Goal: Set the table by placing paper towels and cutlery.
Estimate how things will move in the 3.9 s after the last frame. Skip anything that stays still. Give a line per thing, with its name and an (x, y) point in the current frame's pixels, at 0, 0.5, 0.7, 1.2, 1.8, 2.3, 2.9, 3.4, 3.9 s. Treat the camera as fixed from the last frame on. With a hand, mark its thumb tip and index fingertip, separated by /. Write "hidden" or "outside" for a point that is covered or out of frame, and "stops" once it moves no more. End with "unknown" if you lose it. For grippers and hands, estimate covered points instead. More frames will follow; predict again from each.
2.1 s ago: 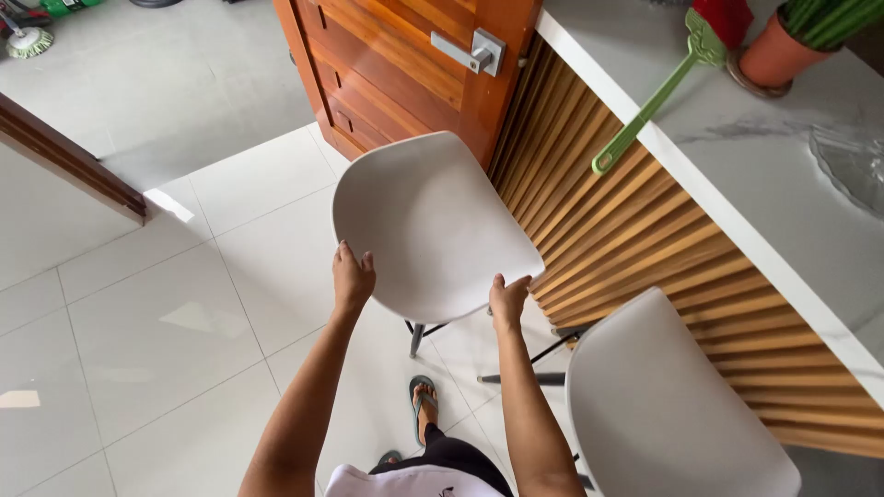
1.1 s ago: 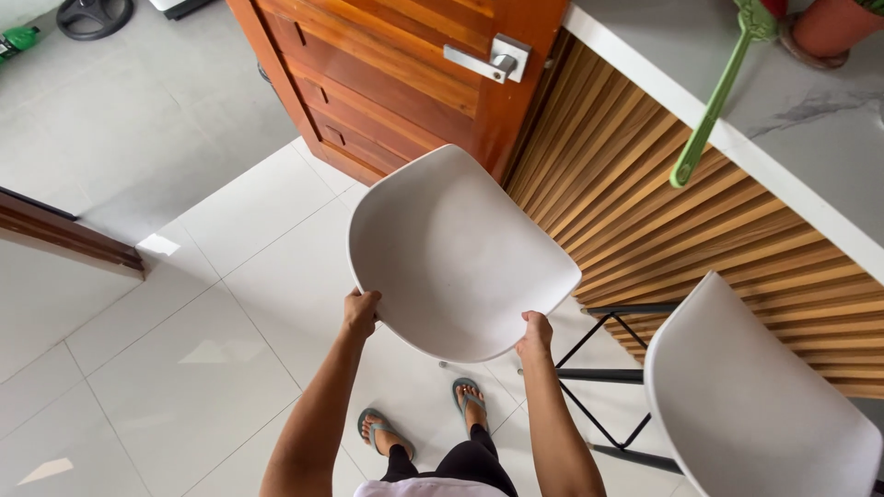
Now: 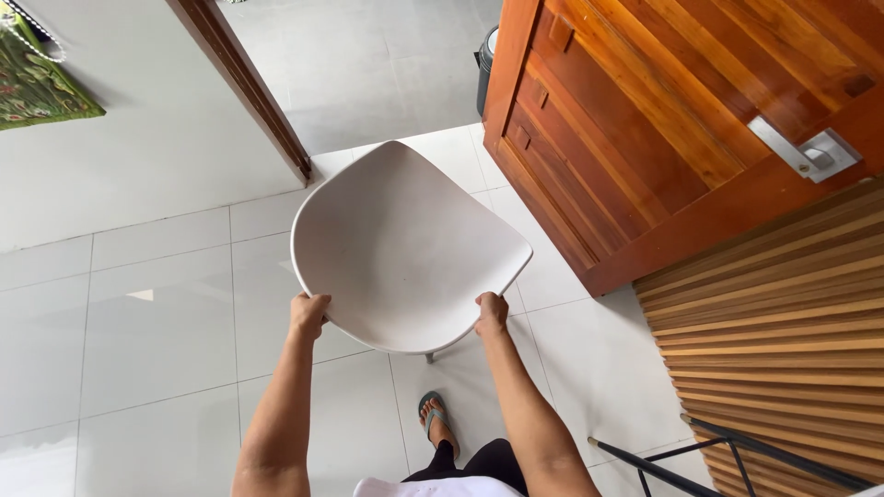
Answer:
white bar stool with black legs: (403, 248) (432, 226) (430, 222) (432, 225) (295, 184) (123, 163) (83, 148) (73, 147) (43, 127)
left hand: (328, 296)/(324, 289) (333, 245)/(321, 234) (336, 225)/(324, 214) (349, 178)/(342, 186) (192, 181)/(196, 196) (10, 173)/(25, 187) outside outside outside
right hand: (481, 297)/(480, 293) (519, 258)/(523, 254) (516, 251)/(519, 243) (518, 244)/(525, 236) (385, 141)/(392, 144) (220, 114)/(233, 124) (162, 95)/(178, 100) (157, 103)/(172, 107) (109, 82)/(126, 61)

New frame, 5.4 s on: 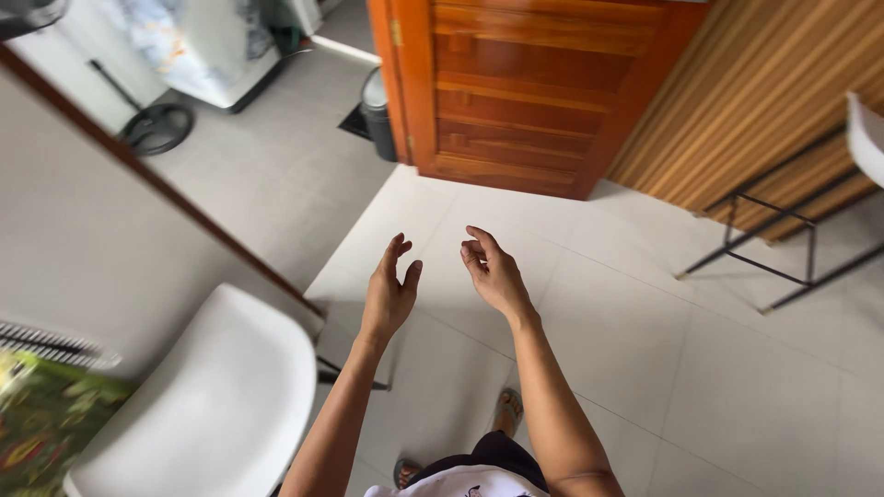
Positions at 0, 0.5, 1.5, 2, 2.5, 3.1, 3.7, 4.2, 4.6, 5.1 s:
wooden door with silver handle: (525, 90) (525, 90) (525, 90) (525, 90) (525, 90) outside outside (595, 17) (574, 29) (575, 39)
left hand: (417, 263)/(400, 233) (599, 197)/(588, 169) (705, 77)/(703, 57) (692, 50)/(687, 29) (719, 22)/outside (711, 8)/(696, 1) (708, 24)/(703, 15) (702, 59)/(693, 43) (665, 96)/(649, 69) (662, 123)/(636, 93)
right hand: (461, 249)/(467, 232) (644, 200)/(647, 187) (714, 88)/(722, 82) (708, 47)/(714, 44) outside outside outside (716, 32)/(728, 27) (668, 65)/(687, 59) (646, 90)/(665, 76)

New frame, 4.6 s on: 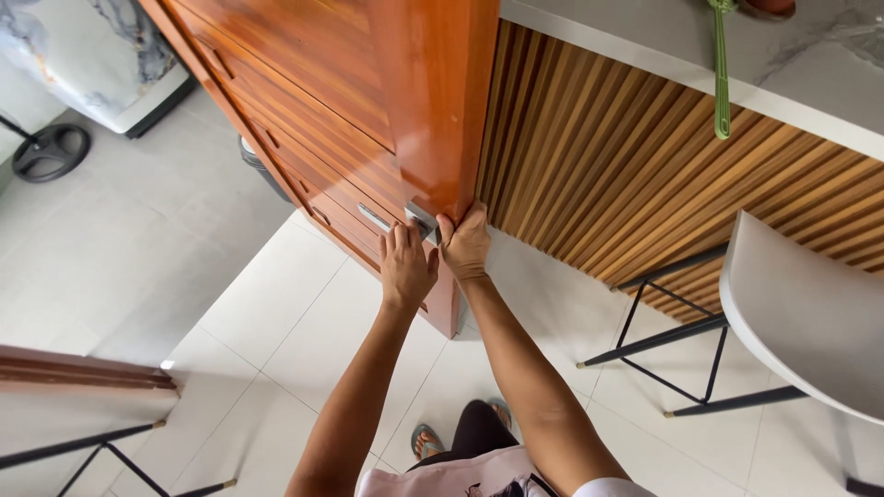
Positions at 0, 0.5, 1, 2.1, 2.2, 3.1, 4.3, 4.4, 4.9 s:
wooden door with silver handle: (345, 145) (344, 163) (356, 186) (229, 217) stops
left hand: (436, 251)/(410, 219) (438, 281)/(393, 248) (451, 303)/(401, 279) (520, 286)/(478, 250) (540, 267)/(497, 227) (552, 56)/(518, 25) outside outside outside
right hand: (438, 213)/(470, 202) (400, 249)/(431, 229) (412, 284)/(431, 250) (515, 251)/(507, 236) (537, 239)/(530, 226) (573, 68)/(568, 55) outside outside outside

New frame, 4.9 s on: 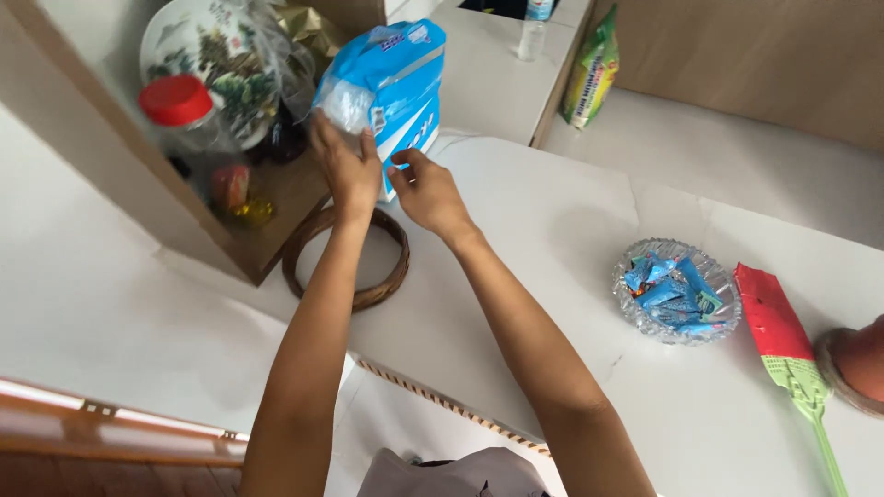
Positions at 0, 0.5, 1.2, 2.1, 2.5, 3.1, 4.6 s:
wooden door with silver handle: (110, 476) (110, 476) (110, 476) (110, 476) (110, 476) (110, 476) outside
blue paper towel pack: (384, 76) (402, 87) (485, 248) outside outside outside outside
left hand: (370, 129)/(315, 107) (342, 105)/(334, 96) (364, 257)/(347, 234) outside outside outside outside
right hand: (390, 169)/(397, 157) (407, 168)/(413, 161) (563, 230)/(543, 202) outside outside outside outside

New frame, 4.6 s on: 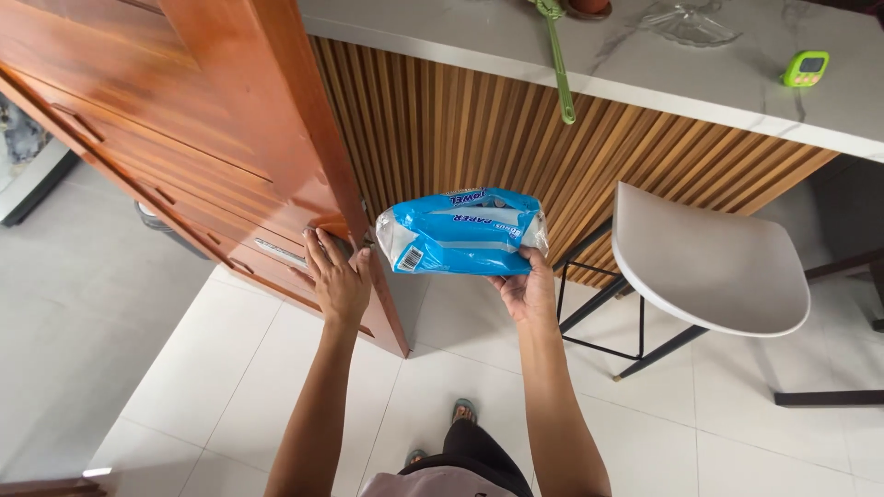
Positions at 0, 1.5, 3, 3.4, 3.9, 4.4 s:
wooden door with silver handle: (207, 166) (265, 110) (358, 235) stops
blue paper towel pack: (463, 233) (482, 177) (529, 207) (598, 227) (683, 269) (710, 256)
left hand: (365, 247)/(316, 231) (424, 179)/(389, 135) (483, 190)/(485, 188) (543, 215)/(541, 196) (624, 252)/(629, 241) (664, 234)/(661, 226)
right hand: (523, 245)/(512, 237) (532, 193)/(530, 191) (568, 243)/(574, 238) (649, 264)/(665, 268) (733, 318)/(738, 312) (790, 300)/(757, 300)

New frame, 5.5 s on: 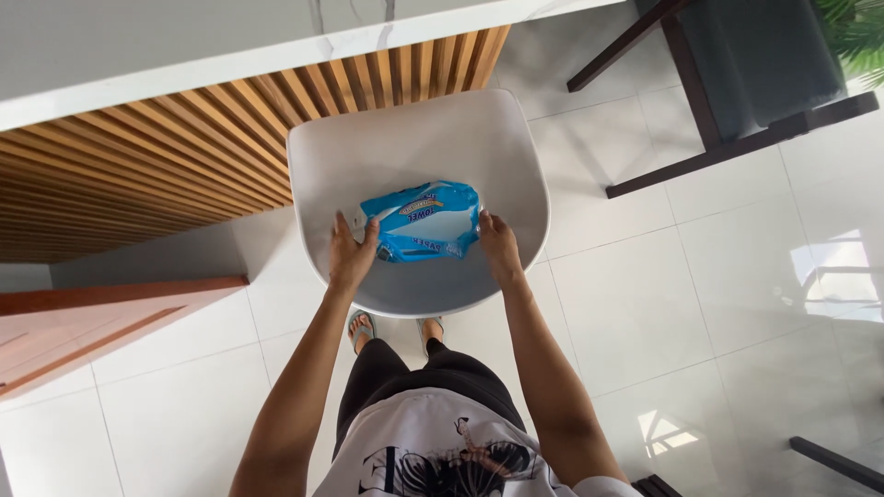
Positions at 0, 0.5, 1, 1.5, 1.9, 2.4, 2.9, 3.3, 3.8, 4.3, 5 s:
white paper towel sheet: hidden hidden hidden hidden hidden (441, 216) (441, 200) (449, 207) (454, 211) (475, 223) (553, 283)
left hand: (375, 219)/(338, 210) (431, 235)/(437, 229) (438, 241)/(444, 219) (445, 232)/(443, 232) (451, 237)/(450, 231) (435, 227)/(425, 213) (427, 191)/(431, 195) (441, 215)/(437, 206) (437, 227)/(433, 215) (450, 226)/(454, 223) (531, 275)/(534, 268)
right hand: (485, 211)/(479, 223) (471, 227)/(489, 199) (472, 219)/(484, 203) (473, 215)/(486, 200) (475, 212)/(484, 201) (479, 209)/(484, 199) (483, 211)/(487, 190) (479, 219)/(475, 214) (479, 220)/(476, 216) (502, 232)/(497, 225) (573, 304)/(568, 295)

